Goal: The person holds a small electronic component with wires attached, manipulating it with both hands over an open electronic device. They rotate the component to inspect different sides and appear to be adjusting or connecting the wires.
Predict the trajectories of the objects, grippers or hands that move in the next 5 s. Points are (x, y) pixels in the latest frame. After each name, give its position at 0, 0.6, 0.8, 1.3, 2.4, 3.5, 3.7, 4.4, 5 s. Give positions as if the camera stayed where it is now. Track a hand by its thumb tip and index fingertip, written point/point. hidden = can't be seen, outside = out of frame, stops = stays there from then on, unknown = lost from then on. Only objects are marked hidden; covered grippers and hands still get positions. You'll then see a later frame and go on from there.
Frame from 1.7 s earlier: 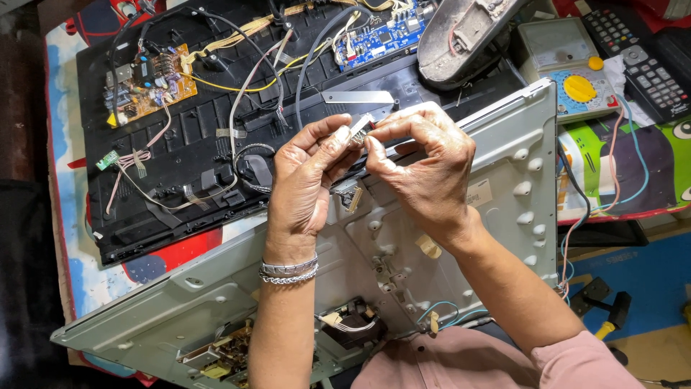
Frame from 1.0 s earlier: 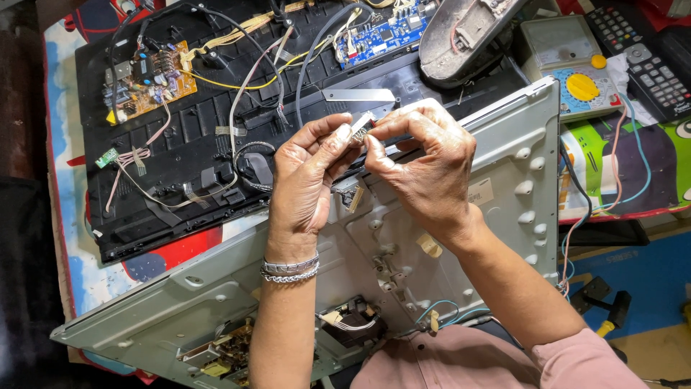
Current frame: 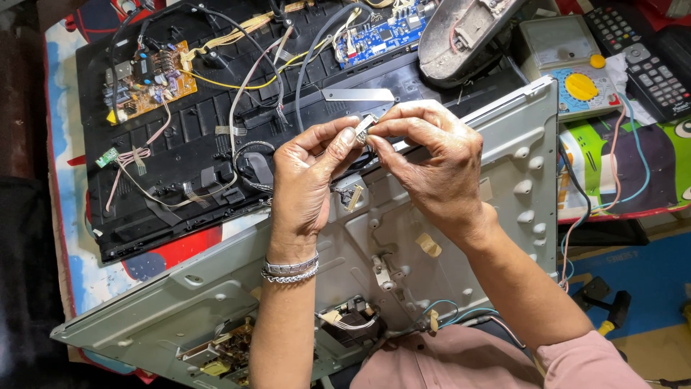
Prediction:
white multi-pin connector on grey cable: (364, 128) (367, 129) (367, 129) (368, 128) (371, 130) (378, 131) (377, 131) (377, 132) (386, 140)
left hand: (353, 137)/(355, 122) (356, 138)/(358, 122) (356, 140)/(360, 124) (356, 139)/(362, 123) (361, 140)/(365, 127) (367, 143)/(368, 132) (366, 143)/(368, 133) (368, 144)/(362, 127) (376, 155)/(367, 147)
right hand: (369, 133)/(373, 131) (373, 135)/(377, 135) (372, 135)/(376, 134) (373, 133)/(377, 132) (375, 143)/(386, 126) (377, 143)/(390, 124) (375, 141)/(393, 123) (378, 140)/(377, 124) (386, 148)/(384, 143)

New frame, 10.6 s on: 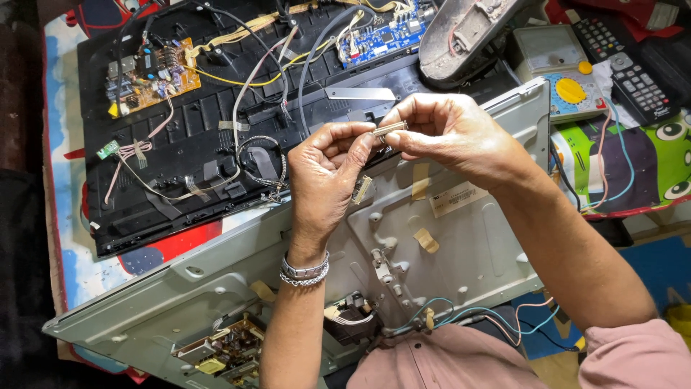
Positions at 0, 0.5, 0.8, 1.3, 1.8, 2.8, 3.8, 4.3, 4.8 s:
white multi-pin connector on grey cable: (389, 129) (383, 125) (357, 116) (344, 123) (348, 123) (330, 167) (296, 242) (224, 203) (279, 165)
white connector on black braided cable: (363, 189) (363, 189) (363, 189) (363, 189) (363, 189) (363, 189) (348, 197) (334, 193) (321, 150)
left hand: (371, 134)/(370, 124) (369, 130)/(363, 120) (339, 129)/(342, 117) (317, 136)/(327, 121) (321, 132)/(330, 117) (328, 192)/(309, 162) (292, 253)/(284, 241) (227, 218)/(226, 214) (281, 185)/(281, 173)
right hand: (384, 139)/(382, 131) (383, 132)/(381, 127) (367, 143)/(380, 104) (349, 146)/(351, 109) (354, 147)/(352, 114) (338, 181)/(340, 176) (347, 203)/(347, 181) (330, 193)/(332, 189) (336, 147)/(324, 129)

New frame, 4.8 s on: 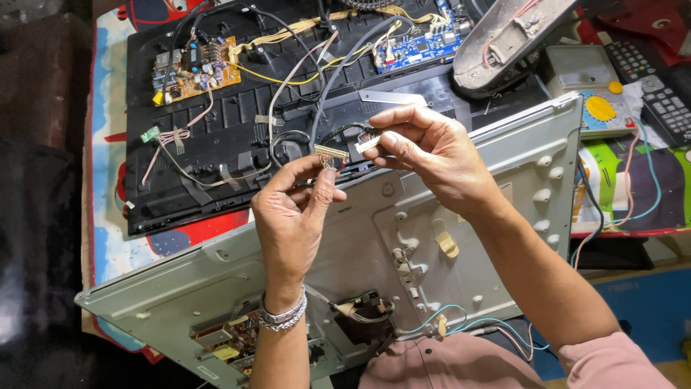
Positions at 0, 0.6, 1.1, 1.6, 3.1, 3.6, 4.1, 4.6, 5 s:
white multi-pin connector on grey cable: (331, 153) (370, 128) (374, 109) (369, 109) (378, 113) stops
white connector on black braided cable: (368, 144) (451, 87) (404, 111) (376, 130) stops
left hand: (332, 171)/(331, 161) (378, 150)/(371, 140) (383, 129)/(375, 117) (360, 126)/(369, 118) (365, 128)/(372, 117) (365, 129)/(371, 118) (369, 131)/(370, 111) (374, 134)/(372, 116) (368, 135)/(368, 119)
right hand: (386, 140)/(373, 124) (460, 96)/(452, 61) (424, 117)/(427, 94) (395, 143)/(403, 112) (394, 131)/(401, 115) (394, 131)/(403, 115) (398, 127)/(405, 105) (389, 139)/(399, 115) (393, 140)/(402, 119)

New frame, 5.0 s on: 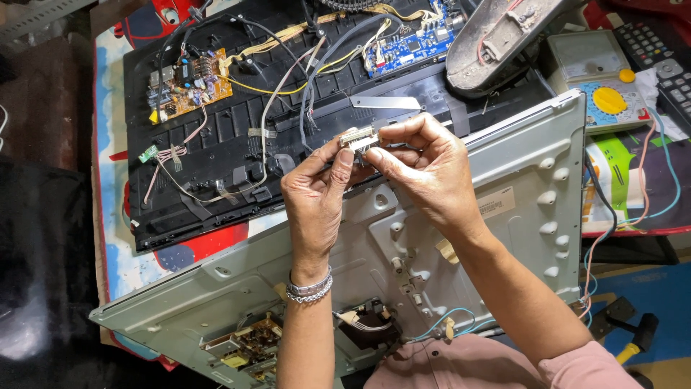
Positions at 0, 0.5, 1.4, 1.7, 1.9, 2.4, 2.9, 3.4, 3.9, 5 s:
white multi-pin connector on grey cable: (356, 134) (357, 135) (344, 129) (349, 129) (345, 134) (329, 146) (321, 147) (328, 149) (329, 150) (343, 151)
white connector on black braided cable: (364, 142) (366, 143) hidden hidden hidden hidden hidden (399, 186) stops
left hand: (346, 154)/(346, 136) (347, 154)/(348, 137) (340, 153)/(343, 135) (364, 172)/(342, 143) (312, 142)/(322, 128) (319, 158)/(322, 144) (310, 161)/(318, 147) (317, 163)/(325, 148) (319, 159)/(323, 146) (342, 167)/(340, 164)
right hand: (372, 157)/(382, 133) (377, 154)/(387, 136) (385, 136)/(378, 124) (369, 133)/(365, 131) (366, 137)/(365, 137) (381, 147)/(367, 139) (349, 177)/(350, 172) (350, 170)/(353, 160) (343, 175)/(346, 165) (354, 164)/(354, 163)

